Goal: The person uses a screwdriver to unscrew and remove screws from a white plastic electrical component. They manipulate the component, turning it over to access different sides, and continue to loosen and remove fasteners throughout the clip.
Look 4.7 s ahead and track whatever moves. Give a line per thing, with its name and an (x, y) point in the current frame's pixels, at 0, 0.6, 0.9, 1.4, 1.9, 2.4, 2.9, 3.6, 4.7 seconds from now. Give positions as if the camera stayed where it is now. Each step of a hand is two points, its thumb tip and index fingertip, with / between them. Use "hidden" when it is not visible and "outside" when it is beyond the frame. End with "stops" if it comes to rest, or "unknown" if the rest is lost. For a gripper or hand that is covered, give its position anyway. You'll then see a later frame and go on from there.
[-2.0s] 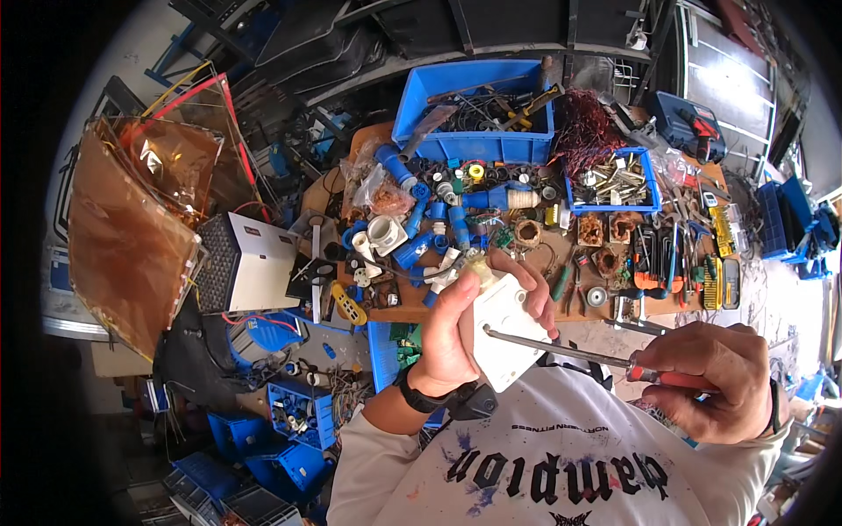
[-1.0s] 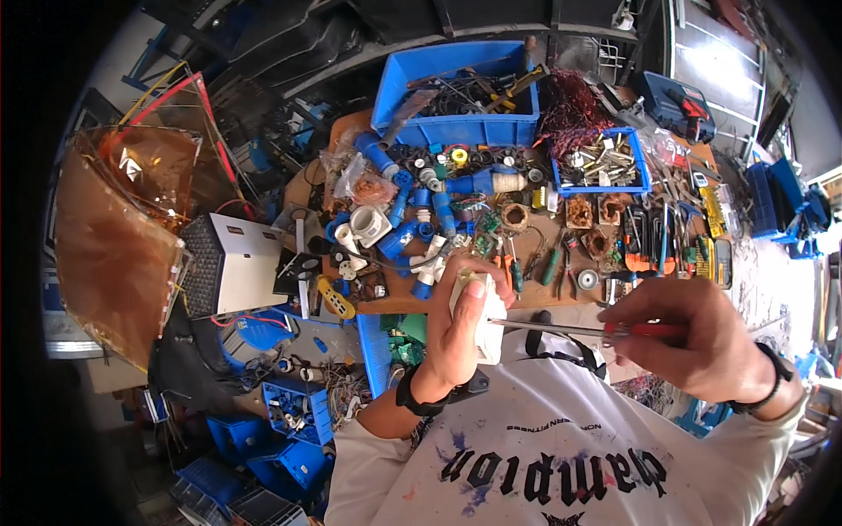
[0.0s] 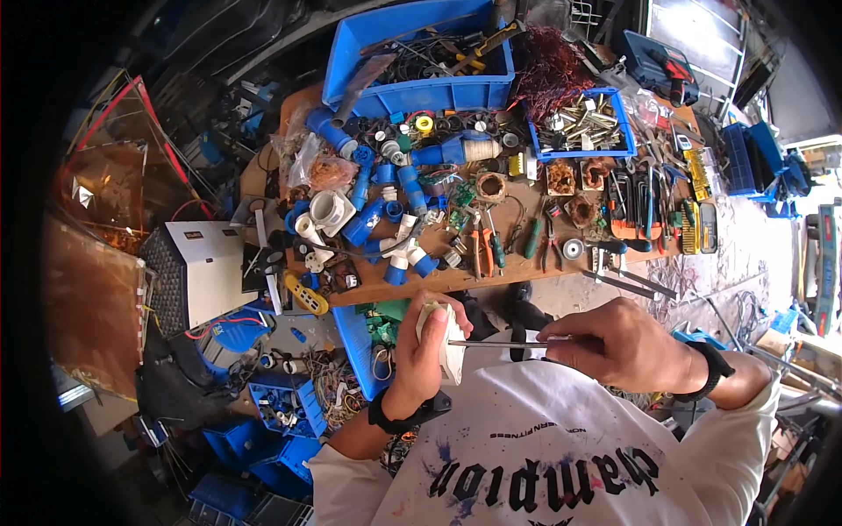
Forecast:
white plastic electrical component: (445, 342) (425, 345) (426, 360) (422, 358) (425, 363) (431, 416) (436, 435) (450, 425) (454, 420)
red-handled screwdriver: (533, 345) (520, 353) (521, 367) (515, 370) (533, 377) (609, 364) (683, 331) (674, 409) (619, 460)
left hand: (440, 309)/(455, 311) (411, 308)/(431, 303) (413, 328)/(433, 323) (390, 321)/(419, 314) (369, 322)/(431, 310) (364, 417)/(446, 335) (351, 419)/(465, 343) (364, 395)/(476, 344) (384, 399)/(472, 339)
right hand: (555, 354)/(553, 341) (542, 367)/(550, 351) (542, 382)/(546, 361) (539, 396)/(553, 365) (577, 386)/(568, 377) (658, 391)/(677, 360) (761, 388)/(751, 310) (763, 459)/(756, 369) (652, 524)/(709, 444)

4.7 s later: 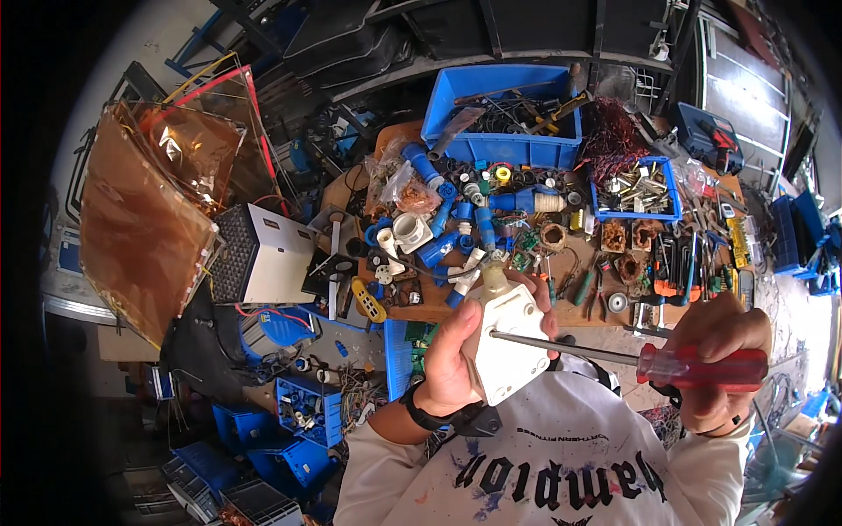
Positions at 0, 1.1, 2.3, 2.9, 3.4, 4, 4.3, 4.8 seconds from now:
white plastic electrical component: (507, 339) (508, 337) (495, 292) (525, 274) (523, 277) (524, 280) (513, 283) (467, 281)
red-handled screwdriver: (631, 360) (623, 380) (630, 291) (567, 273) (560, 303) (558, 320) (541, 337) (550, 246)
left hand: (464, 299)/(529, 284) (474, 299)/(529, 283) (461, 258)/(495, 235) (545, 280)/(527, 235) (551, 297)/(520, 241) (549, 305)/(522, 236) (532, 311)/(512, 239) (455, 271)/(463, 256)
right hand: (669, 446)/(705, 348) (646, 416)/(678, 383) (613, 328)/(643, 308) (555, 303)/(568, 291) (546, 320)/(570, 294) (547, 329)/(571, 303) (535, 339)/(551, 299) (534, 272)/(534, 275)

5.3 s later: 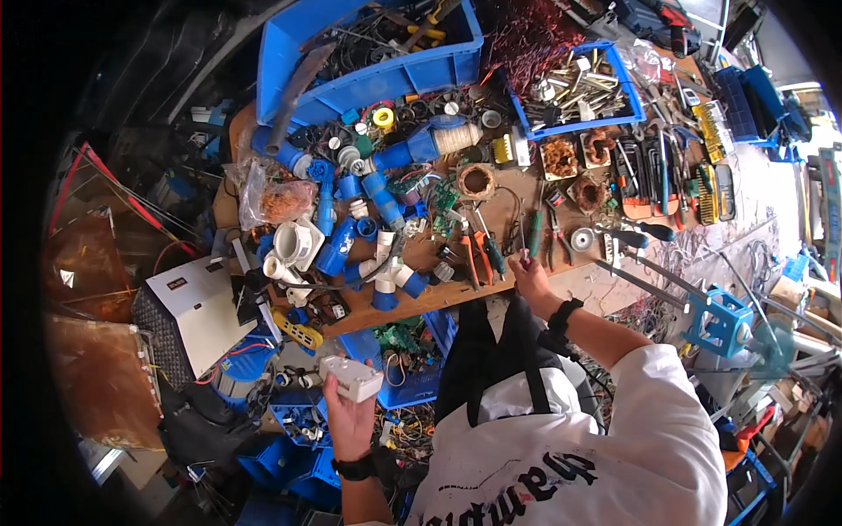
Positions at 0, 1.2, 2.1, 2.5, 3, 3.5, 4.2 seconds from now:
white plastic electrical component: (351, 377) (343, 373) (345, 372) (350, 378) (342, 377) (347, 363) (403, 390)
red-handled screwdriver: (524, 249) (508, 232) (508, 232) (508, 232) (502, 229) (529, 250) (608, 264)
slim green-handled screwdriver: (537, 222) (535, 219) (535, 245) (532, 222) stops
left hand: (327, 376)/(338, 358) (317, 374)/(329, 354) (318, 376)/(328, 335) (325, 383)/(332, 356) (319, 383)/(324, 356) (329, 384)/(328, 332) (399, 427)/(366, 318)
right hand: (508, 260)/(516, 266) (527, 245)/(540, 235) (528, 267)/(531, 262) (526, 248)/(539, 233) (505, 253)/(516, 223) (543, 273)/(537, 263) (611, 279)/(602, 270)

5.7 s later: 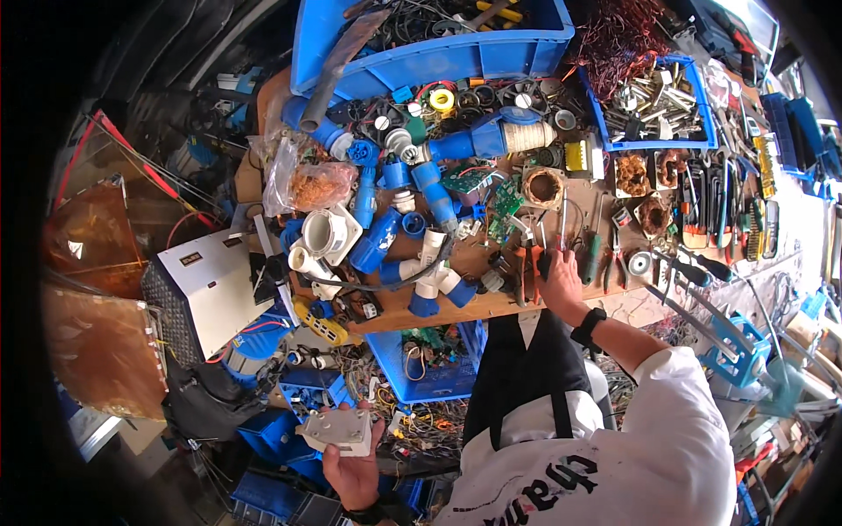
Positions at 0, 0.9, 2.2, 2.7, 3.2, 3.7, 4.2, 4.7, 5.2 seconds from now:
white plastic electrical component: (338, 430) (344, 423) outside outside outside outside outside outside outside
red-handled screwdriver: (562, 245) (564, 243) (656, 434) stops
teal and black screwdriver: (545, 250) (545, 250) outside outside outside outside outside outside outside
left hand: (329, 445)/(322, 408) (338, 438)/(331, 401) outside outside outside outside outside outside outside
right hand: (540, 278)/(553, 247) (543, 276)/(556, 249) outside/(692, 520) outside outside outside outside outside outside

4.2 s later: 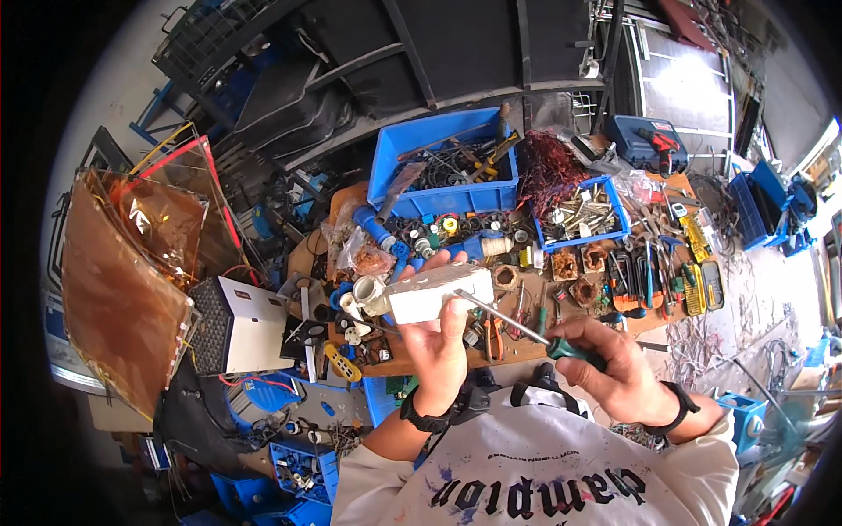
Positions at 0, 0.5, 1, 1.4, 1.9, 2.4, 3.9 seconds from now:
white plastic electrical component: (437, 293) (456, 295) (438, 291) (438, 292) (441, 290) (436, 287) (429, 288)
teal and black screwdriver: (541, 339) (526, 336) (543, 345) (553, 347) (541, 346) (520, 348) (544, 332)
left hand: (448, 298)/(418, 261) (458, 299)/(432, 264) (445, 303)/(416, 259) (453, 301)/(411, 260) (468, 299)/(410, 260) (449, 297)/(406, 257) (460, 304)/(391, 259)
right hand: (560, 365)/(556, 338) (531, 363)/(526, 342) (562, 372)/(561, 341) (568, 375)/(569, 344) (555, 372)/(556, 343) (534, 371)/(526, 356) (563, 357)/(565, 335)

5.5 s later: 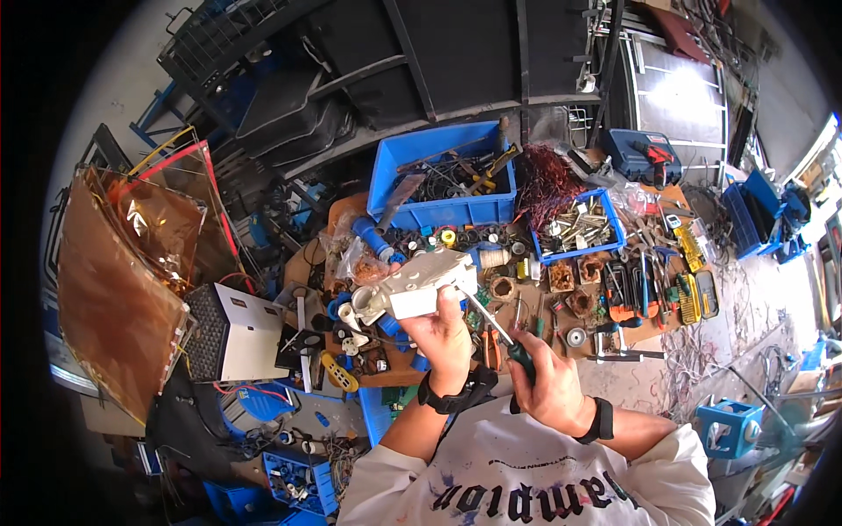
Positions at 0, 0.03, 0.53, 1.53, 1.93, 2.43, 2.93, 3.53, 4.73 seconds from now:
white plastic electrical component: (426, 285) (426, 285) (423, 277) (399, 298) (414, 314) (422, 320) (429, 311) (441, 295) (443, 299)
teal and black screwdriver: (505, 338) (505, 338) (500, 331) (537, 357) (565, 358) (565, 354) (542, 346) (541, 333) (524, 344)
left hand: (442, 289)/(396, 266) (441, 289)/(395, 267) (438, 280)/(395, 259) (400, 319)/(389, 260) (418, 352)/(414, 265) (434, 356)/(426, 273) (428, 330)/(430, 275) (432, 304)/(446, 266) (394, 278)/(438, 268)
right hand: (512, 365)/(519, 333) (512, 365)/(518, 333) (501, 357)/(513, 327) (552, 392)/(557, 353) (591, 388)/(581, 353) (600, 379)/(593, 352) (560, 368)/(557, 343) (560, 361)/(563, 335) (538, 365)/(537, 343)

